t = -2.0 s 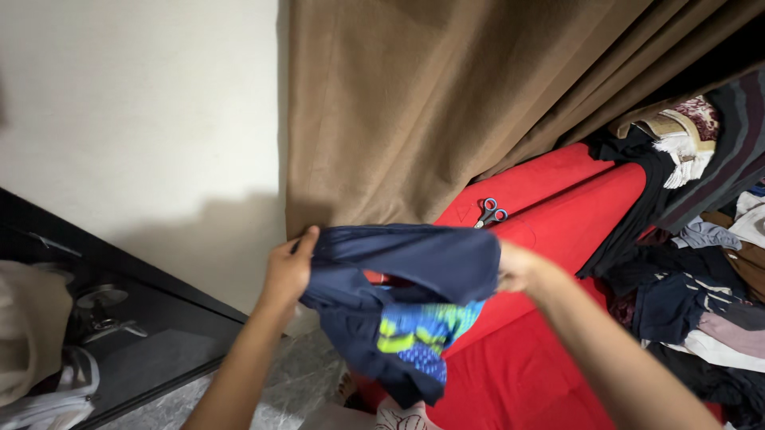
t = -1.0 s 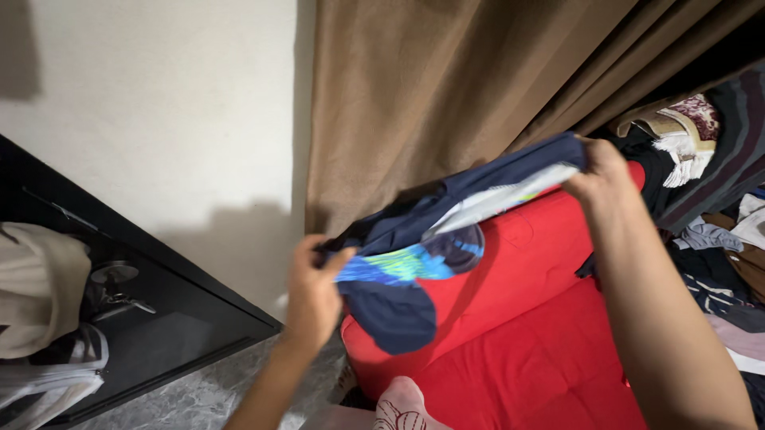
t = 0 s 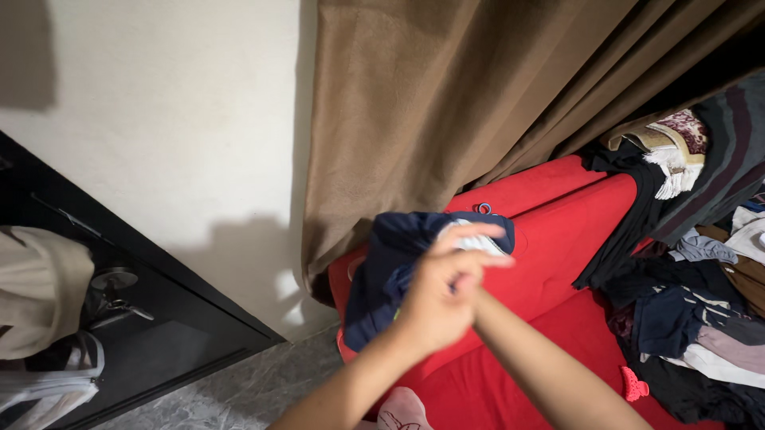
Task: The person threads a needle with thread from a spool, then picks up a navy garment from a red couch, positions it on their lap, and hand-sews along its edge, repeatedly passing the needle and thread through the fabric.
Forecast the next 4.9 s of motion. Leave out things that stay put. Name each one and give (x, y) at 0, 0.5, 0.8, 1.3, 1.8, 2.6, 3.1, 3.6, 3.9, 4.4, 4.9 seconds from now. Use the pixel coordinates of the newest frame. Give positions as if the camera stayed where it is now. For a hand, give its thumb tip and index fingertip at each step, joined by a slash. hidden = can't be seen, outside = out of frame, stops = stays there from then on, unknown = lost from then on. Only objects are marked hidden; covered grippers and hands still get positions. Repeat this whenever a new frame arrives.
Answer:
navy shorts with colourful print: (400, 265) (449, 282) (427, 308) (405, 290) (377, 337) (399, 259) (405, 262) (407, 236) (398, 231) (396, 244) (411, 277)
left hand: (464, 285)/(456, 288) (539, 388)/(555, 401) (394, 271)/(410, 271) (300, 269)/(304, 261) (349, 274)/(330, 272) (320, 159)/(322, 176) (438, 199)/(441, 211) (441, 135)/(446, 154) (379, 113)/(393, 130) (339, 144)/(359, 152) (330, 248)/(326, 250)
right hand: (405, 269)/(390, 265) (396, 274)/(379, 274) (393, 279)/(376, 284) (492, 233)/(482, 226) (380, 311)/(393, 318) (531, 162)/(529, 189) (477, 123)/(477, 144) (437, 257)/(427, 235) (456, 253)/(456, 254) (508, 242)/(504, 236) (523, 215)/(516, 207)

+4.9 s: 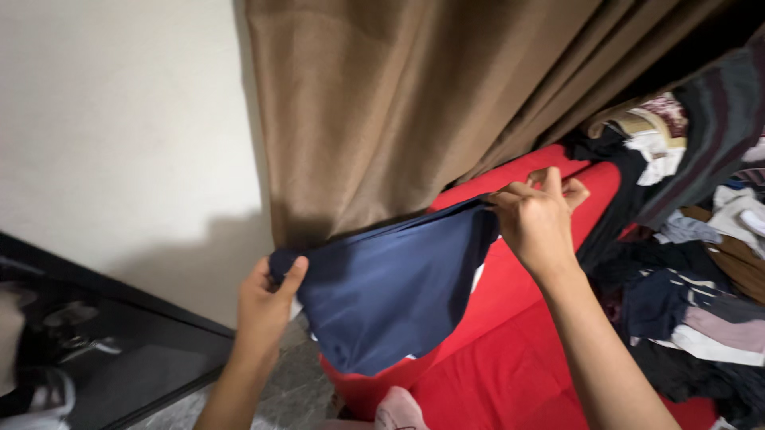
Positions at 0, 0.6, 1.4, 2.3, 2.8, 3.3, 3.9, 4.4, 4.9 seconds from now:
navy shorts with colourful print: (388, 281) (402, 286) (396, 286) (399, 296) (375, 303) (376, 307) (385, 309) (387, 308) (378, 322)
left hand: (303, 259)/(300, 260) (304, 250)/(310, 252) (368, 261)/(364, 242) (346, 271)/(340, 254) (306, 245)/(312, 229) (313, 265)/(304, 257) (339, 257)/(335, 248) (345, 253)/(342, 239) (344, 276)/(337, 269)
right hand: (497, 209)/(489, 201) (505, 218)/(500, 212) (521, 221)/(513, 218) (513, 242)/(530, 224) (489, 224)/(487, 194) (491, 235)/(491, 230) (502, 248)/(504, 243) (505, 256)/(505, 249) (473, 284)/(469, 278)

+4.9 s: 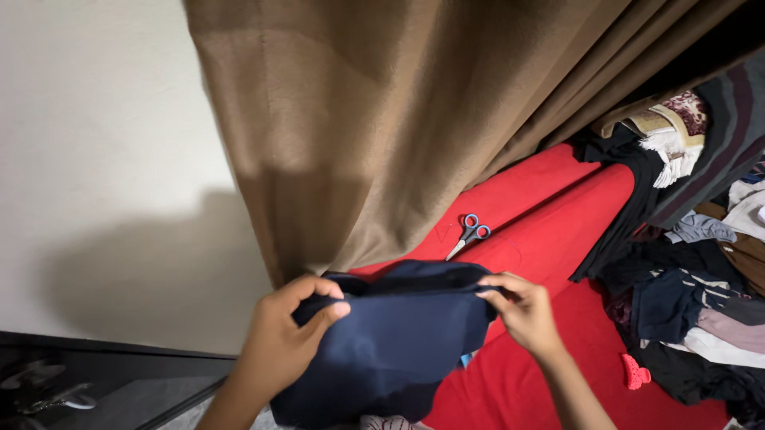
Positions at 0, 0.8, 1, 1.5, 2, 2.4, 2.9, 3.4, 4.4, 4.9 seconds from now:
navy shorts with colourful print: (382, 340) (380, 333) (377, 333) (409, 338) (419, 337) (422, 357) (406, 331) (387, 338) (408, 291) (408, 287)
sewing needle with thread: hidden hidden hidden (477, 246) (484, 207) (494, 190) (569, 162) (414, 273) (396, 313) (394, 322)
left hand: (345, 303)/(337, 293) (338, 273)/(335, 270) (338, 271)/(335, 266) (380, 298)/(383, 297) (420, 243)/(422, 233) (464, 277)/(469, 271) (397, 252)/(394, 250) (394, 278)/(394, 271) (389, 323)/(391, 309) (385, 322)/(385, 320)
right hand: (481, 291)/(477, 285) (453, 233)/(444, 225) (446, 234)/(435, 228) (485, 252)/(481, 244) (490, 214)/(486, 200) (505, 200)/(499, 191) (577, 177)/(570, 165) (427, 293)/(420, 287) (412, 337)/(408, 323) (406, 344)/(403, 334)

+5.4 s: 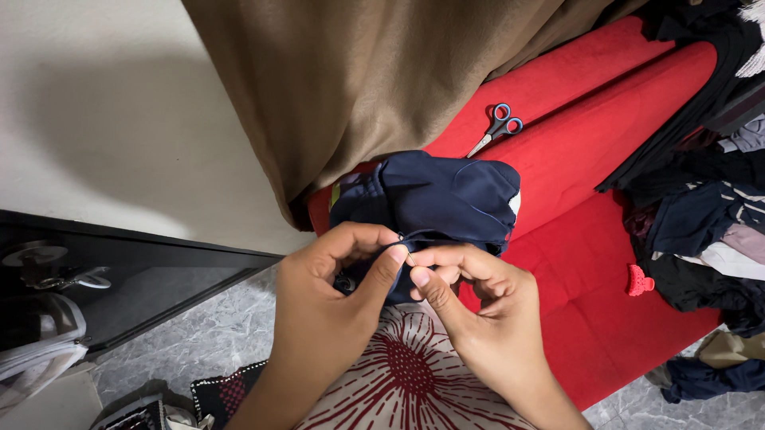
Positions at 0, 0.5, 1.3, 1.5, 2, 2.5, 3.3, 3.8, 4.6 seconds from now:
navy shorts with colourful print: (428, 209) (431, 208) (389, 232) (382, 232) (492, 188) (466, 210) (459, 216) (462, 212) (479, 180)
sewing needle with thread: (406, 253) (407, 262) (459, 258) (468, 257) (592, 89) (487, 168) hidden hidden (401, 235)
left hand: (400, 251)/(395, 244) (400, 257)/(395, 248) (320, 187)/(316, 173) (299, 176)/(292, 164) (393, 204)/(385, 205) (369, 236)/(363, 233) (370, 246)/(364, 244) (369, 249)/(363, 244) (387, 251)/(388, 246)
right hand: (416, 275)/(413, 264) (412, 283)/(407, 272) (437, 275)/(428, 266) (502, 269)/(479, 260) (627, 106)/(605, 67) (496, 168)/(490, 164) (484, 155)/(487, 127) (482, 132)/(495, 112) (410, 244)/(406, 238)

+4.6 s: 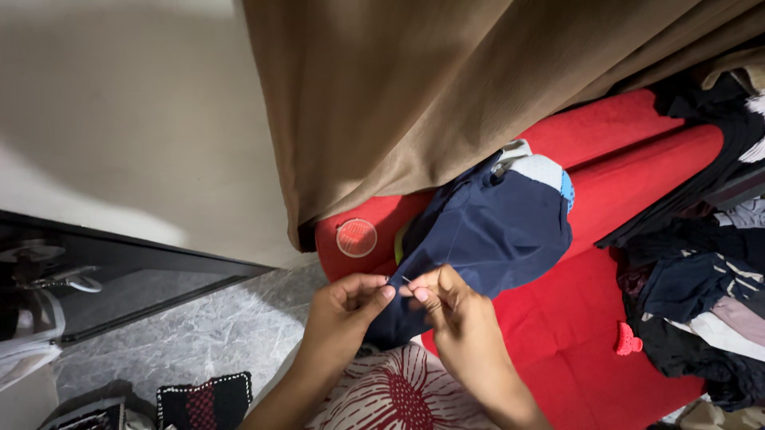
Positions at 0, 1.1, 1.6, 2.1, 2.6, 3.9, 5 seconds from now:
sewing needle with thread: (406, 279) (398, 293) (399, 291) (403, 291) (402, 296) (393, 291) (393, 292)
right hand: (414, 290)/(411, 283) (411, 312)/(402, 293) (408, 309)/(404, 290) (413, 307)/(407, 290) (411, 309)/(408, 294) (402, 294)/(401, 291) (395, 293)/(392, 290)

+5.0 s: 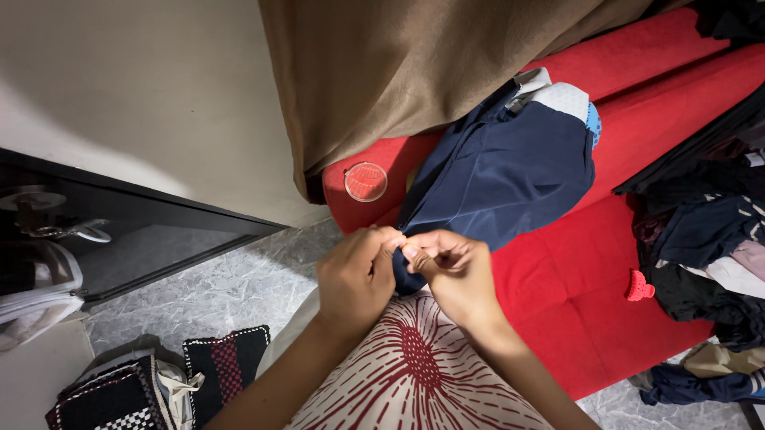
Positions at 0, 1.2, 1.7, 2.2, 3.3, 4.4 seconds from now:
sewing needle with thread: (403, 244) (400, 237) (396, 230) (396, 228) (398, 234) (392, 221)
left hand: (393, 235)/(393, 235) (393, 229)/(390, 226) (387, 225)/(388, 227) (387, 224)/(386, 222) (390, 233)/(388, 229) (388, 226)/(384, 220)
right hand: (405, 245)/(401, 242) (407, 242)/(408, 237) (408, 245)/(404, 236) (406, 242)/(406, 235) (405, 239)/(405, 236) (401, 245)/(401, 225)

